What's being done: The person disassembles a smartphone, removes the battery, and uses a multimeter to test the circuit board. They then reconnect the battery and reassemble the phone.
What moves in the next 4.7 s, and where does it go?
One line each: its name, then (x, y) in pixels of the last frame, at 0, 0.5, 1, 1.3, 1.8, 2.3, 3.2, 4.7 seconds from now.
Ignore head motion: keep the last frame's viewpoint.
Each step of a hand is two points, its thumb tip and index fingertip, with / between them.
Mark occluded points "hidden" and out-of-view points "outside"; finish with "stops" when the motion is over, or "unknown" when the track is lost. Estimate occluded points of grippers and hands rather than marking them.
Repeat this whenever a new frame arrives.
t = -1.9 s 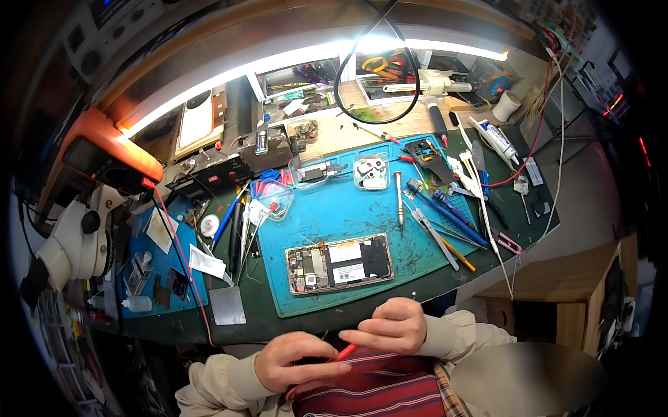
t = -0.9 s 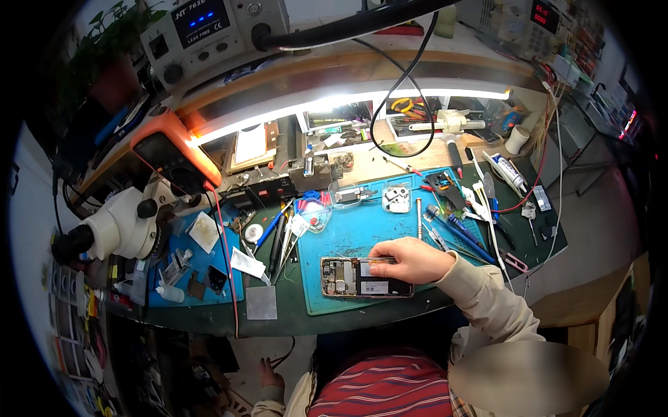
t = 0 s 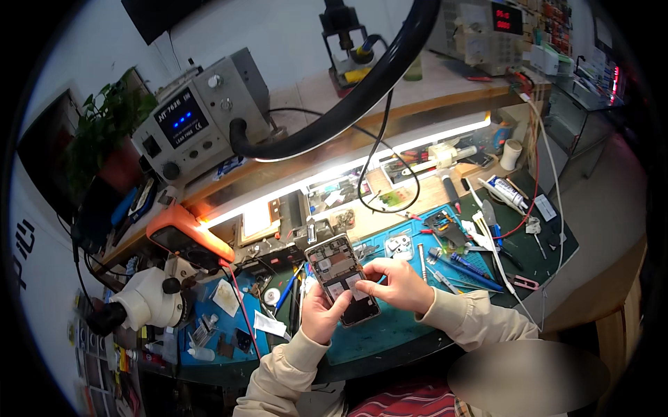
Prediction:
opened smartphone: (342, 280) (352, 294) (352, 281) (342, 273) (339, 283) (339, 289) (342, 292) (357, 302)
left hand: (348, 295)/(342, 274) (348, 305)/(349, 287) (346, 303)/(347, 277) (341, 300)/(336, 268) (341, 298)/(339, 277) (343, 302)/(341, 283) (347, 307)/(345, 288) (359, 315)/(358, 298)
right hand: (358, 286)/(358, 278) (363, 292)/(360, 287) (366, 279)/(361, 275) (357, 267)/(349, 258) (360, 282)/(350, 272) (362, 279)/(350, 277) (358, 289)/(352, 282) (355, 293)/(350, 281)

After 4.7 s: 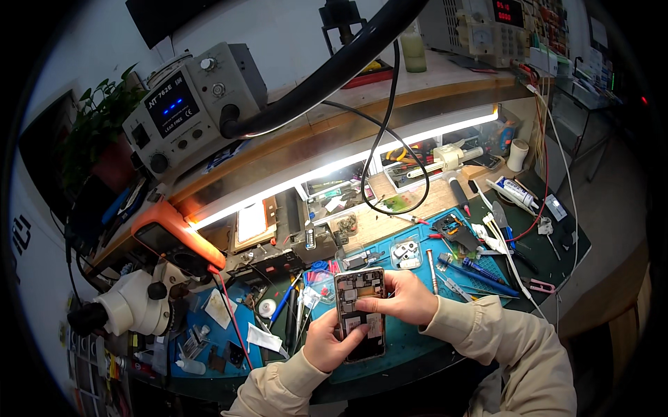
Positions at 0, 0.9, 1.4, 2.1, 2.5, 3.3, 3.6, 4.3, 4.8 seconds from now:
opened smartphone: (361, 315) (339, 299) (355, 314) (350, 322) (349, 322) (347, 321) (347, 321) (346, 315) (370, 322)
left hand: (363, 330)/(362, 310) (348, 317)/(341, 293) (346, 319)/(343, 305) (348, 322)/(334, 305) (346, 324)/(332, 308) (347, 322)/(332, 311) (347, 322)/(332, 312) (335, 310)/(324, 292) (368, 333)/(379, 314)
right hand: (359, 305)/(354, 292) (356, 311)/(352, 297) (363, 309)/(363, 300) (360, 317)/(361, 308) (359, 318)/(363, 310) (358, 320)/(363, 311) (357, 319)/(365, 313) (352, 311)/(350, 298) (476, 294)/(479, 284)

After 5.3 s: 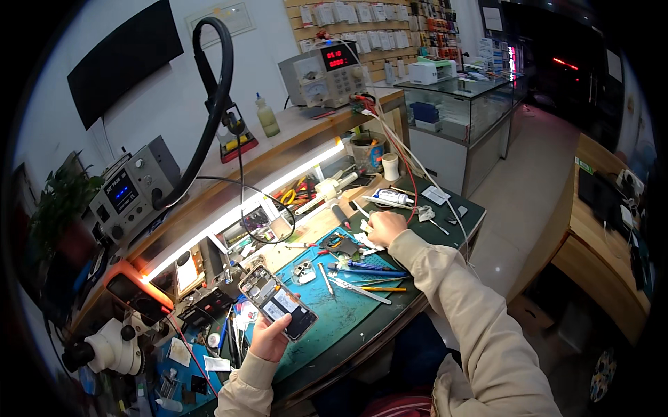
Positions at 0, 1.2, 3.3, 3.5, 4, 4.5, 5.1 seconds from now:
opened smartphone: (277, 303) (264, 310) (287, 319) (287, 319) (291, 321) (296, 331) (298, 334)
white multi-head charging cable: (374, 226) (327, 331) (346, 357) (346, 357) (350, 364) (356, 364) (361, 366)
left hand: (288, 318)/(284, 294) (275, 320)/(274, 301) (295, 329)/(295, 317) (295, 330)/(295, 318) (299, 333)/(298, 319) (282, 322)/(284, 312) (283, 321)/(286, 315)
right hand: (368, 234)/(372, 226) (309, 328)/(306, 327) (323, 328)/(320, 320) (324, 328)/(320, 320) (321, 334)/(320, 323) (329, 341)/(324, 329) (327, 342)/(321, 329)

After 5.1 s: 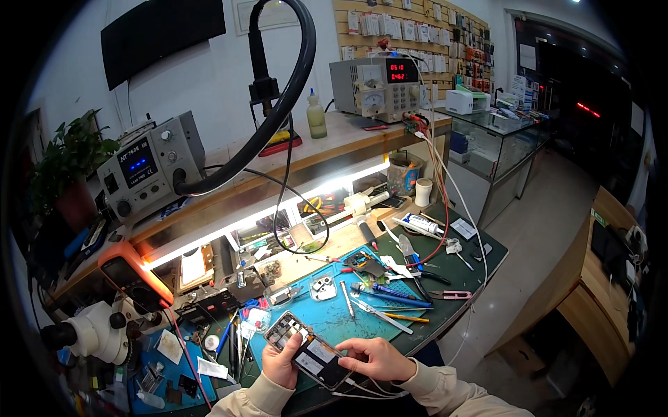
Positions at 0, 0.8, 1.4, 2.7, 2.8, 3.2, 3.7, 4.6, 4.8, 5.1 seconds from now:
left hand: (295, 336)/(298, 329) (291, 334)/(299, 325) (288, 335)/(298, 326) (313, 342)/(303, 331) (312, 341)/(302, 330) (313, 345)/(305, 327) stops

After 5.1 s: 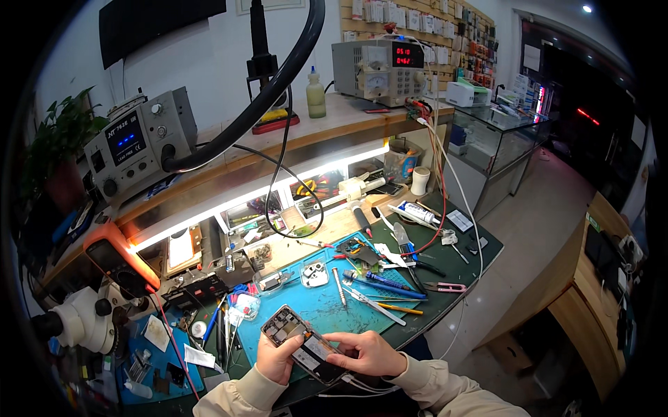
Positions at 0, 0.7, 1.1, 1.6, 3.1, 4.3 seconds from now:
opened smartphone: (307, 345) (314, 336) (314, 333) (312, 328) (310, 338) (348, 311)
white multi-head charging cable: (366, 387) (366, 386) (369, 381) (361, 378) (356, 391) (384, 380)
left hand: (302, 339)/(294, 320) (306, 337)/(311, 326) (302, 341)/(309, 320) (317, 357)/(312, 320) (313, 362)/(306, 315) (292, 331)/(299, 310)
right hand: (330, 359)/(322, 336) (340, 347)/(334, 329) (346, 335)/(333, 323) (328, 365)/(320, 320) (319, 366)/(306, 342) (370, 309)/(335, 306)

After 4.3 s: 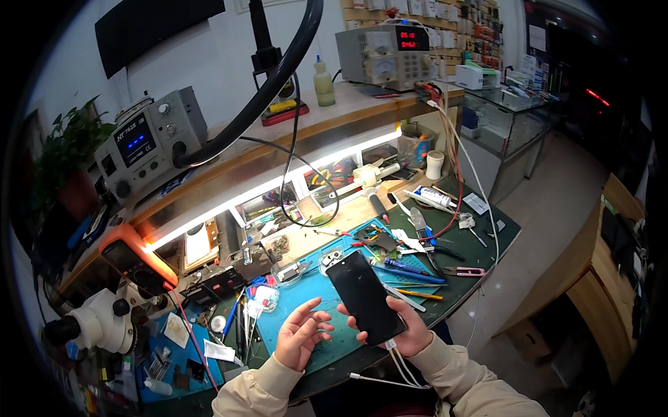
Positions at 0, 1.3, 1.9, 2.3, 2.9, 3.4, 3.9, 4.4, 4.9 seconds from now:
opened smartphone: (366, 298) (360, 301) (357, 315) (354, 320) (351, 320) (348, 317) (350, 320) (342, 304) (313, 314)
white multi-head charging cable: (403, 368) (402, 367) (405, 369) (398, 374) (394, 374) (394, 375) (395, 375) (383, 383) (384, 340)
left hand: (310, 321)/(317, 299) (311, 322)/(319, 304) (318, 329)/(321, 307) (317, 324)/(320, 319) (317, 323)/(320, 319) (331, 328)/(318, 310) (317, 322)/(316, 316) (311, 323)/(322, 299) (316, 325)/(324, 311)
right hand: (388, 296)/(353, 294) (385, 295)/(348, 300) (392, 303)/(347, 311) (388, 301)/(342, 318) (386, 305)/(341, 317) (383, 303)/(341, 317) (385, 306)/(343, 316) (350, 337)/(342, 297) (359, 344)/(370, 327)

